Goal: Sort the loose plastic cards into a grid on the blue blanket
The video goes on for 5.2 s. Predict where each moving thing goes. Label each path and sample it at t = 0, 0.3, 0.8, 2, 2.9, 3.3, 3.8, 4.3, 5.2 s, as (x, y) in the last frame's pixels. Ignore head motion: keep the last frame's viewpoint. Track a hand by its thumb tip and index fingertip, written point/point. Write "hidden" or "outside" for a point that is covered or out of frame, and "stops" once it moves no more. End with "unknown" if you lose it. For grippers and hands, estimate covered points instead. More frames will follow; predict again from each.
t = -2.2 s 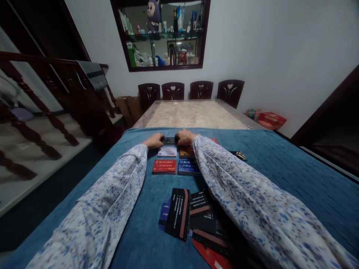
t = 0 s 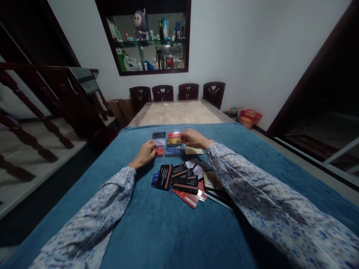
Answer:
left hand: (156, 149)/(158, 151) (159, 152)/(161, 155) (162, 161)/(164, 164) (168, 187)/(166, 179) (165, 188)/(166, 185) (162, 189)/(165, 191) (156, 181)/(159, 183) (154, 175)/(158, 169) (156, 181)/(160, 167)
right hand: (182, 141)/(182, 142) (187, 144)/(187, 147) (191, 151)/(191, 154) (172, 175)/(166, 172) (177, 179)/(173, 175) (179, 182)/(173, 176) (176, 173)/(171, 175) (175, 169)/(170, 164) (176, 175)/(169, 162)

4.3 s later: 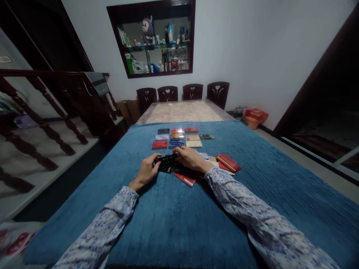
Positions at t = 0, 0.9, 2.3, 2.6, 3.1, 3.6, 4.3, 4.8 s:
black plastic card with white text: (166, 159) (167, 160) (168, 160) (168, 156) (166, 149) (164, 141) (164, 133) (164, 131)
left hand: (159, 162)/(162, 158) (160, 168)/(164, 156) (160, 166)/(164, 157) (160, 162)/(164, 153) (158, 154)/(163, 148) (157, 145)/(161, 141) (157, 138)/(160, 134) (158, 135)/(160, 132)
right hand: (177, 159)/(173, 154) (177, 164)/(172, 153) (176, 165)/(174, 157) (175, 162)/(174, 154) (173, 154)/(172, 146) (171, 146)/(172, 141) (170, 137)/(171, 134) (169, 134)/(170, 132)

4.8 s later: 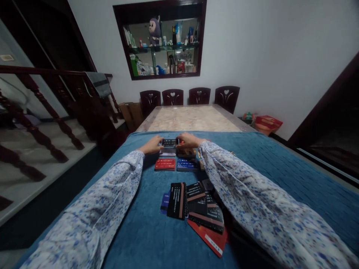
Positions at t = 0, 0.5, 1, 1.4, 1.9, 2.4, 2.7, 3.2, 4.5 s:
left hand: (162, 147)/(165, 143) (163, 145)/(166, 140) (164, 146)/(166, 142) (163, 146)/(165, 144) (163, 147)/(166, 144) (163, 146)/(166, 143) (163, 147)/(166, 140) (162, 145)/(165, 139) (184, 156)/(184, 160)
right hand: (177, 147)/(177, 143) (176, 145)/(176, 142) (176, 146)/(177, 142) (177, 146)/(177, 143) (177, 146)/(176, 142) (177, 146)/(176, 142) (179, 145)/(177, 142) (182, 143)/(177, 138) (203, 152)/(199, 153)

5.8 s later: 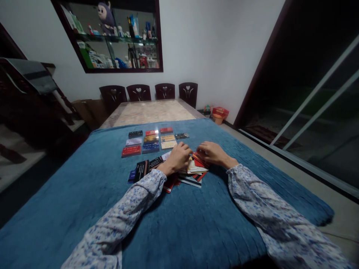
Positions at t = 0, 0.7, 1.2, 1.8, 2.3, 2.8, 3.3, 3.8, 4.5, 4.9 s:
red plastic card: (198, 158) (200, 157) (201, 157) (200, 157) (199, 155) (199, 153) (198, 152) (198, 151) (196, 151) (192, 150)
left hand: (189, 158)/(191, 156) (192, 162)/(203, 158) (193, 161)/(195, 162) (195, 162)/(192, 165) (191, 156)/(192, 158) (190, 156)/(195, 151) (189, 157)/(194, 150) (189, 157)/(193, 148) (188, 157)/(190, 151) (184, 156)/(185, 150)
right hand: (198, 153)/(198, 154) (202, 164)/(200, 159) (205, 169)/(200, 160) (205, 165)/(202, 162) (205, 154)/(204, 158) (207, 152)/(202, 150) (205, 158)/(199, 149) (205, 157)/(200, 147) (203, 157)/(199, 148) (198, 156)/(196, 149)

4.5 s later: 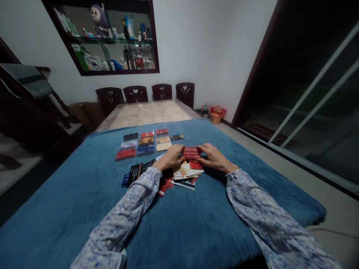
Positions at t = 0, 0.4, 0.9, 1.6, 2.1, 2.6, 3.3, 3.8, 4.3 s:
red plastic card: (191, 152) (187, 152) (178, 147) (168, 140) (163, 133) stops
left hand: (183, 158)/(185, 152) (179, 158)/(180, 152) (171, 154)/(172, 149) (162, 146)/(163, 141) (158, 140)/(159, 137) (157, 136)/(158, 133) stops
right hand: (198, 159)/(194, 150) (193, 157)/(191, 151) (185, 153)/(186, 150) (176, 143)/(175, 142) (170, 138)/(170, 137) (169, 134)/(168, 132) stops

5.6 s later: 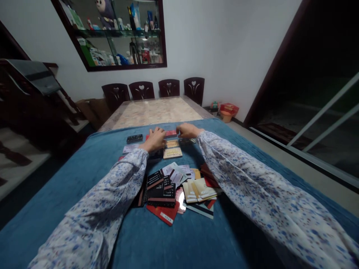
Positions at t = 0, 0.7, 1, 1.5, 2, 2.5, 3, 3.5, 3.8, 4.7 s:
cream and gold plastic card: (195, 191) (195, 191) (195, 191) (195, 191) (195, 191) (203, 191) (201, 193) (199, 198) (197, 195) (191, 182)
left hand: (164, 142)/(167, 137) (167, 159)/(171, 153) (169, 166)/(172, 161) (184, 179)/(187, 174) (204, 200)/(201, 188) (196, 194)/(197, 190) (189, 196)/(193, 194) (188, 200)/(188, 202) (185, 198)/(185, 200) (175, 184)/(185, 174)
right hand: (180, 138)/(177, 134) (186, 151)/(183, 153) (186, 159)/(184, 160) (196, 172)/(195, 173) (202, 177)/(197, 177) (206, 183)/(201, 183) (208, 201)/(203, 191) (206, 210)/(199, 194) (206, 207)/(198, 195) (204, 181)/(195, 173)

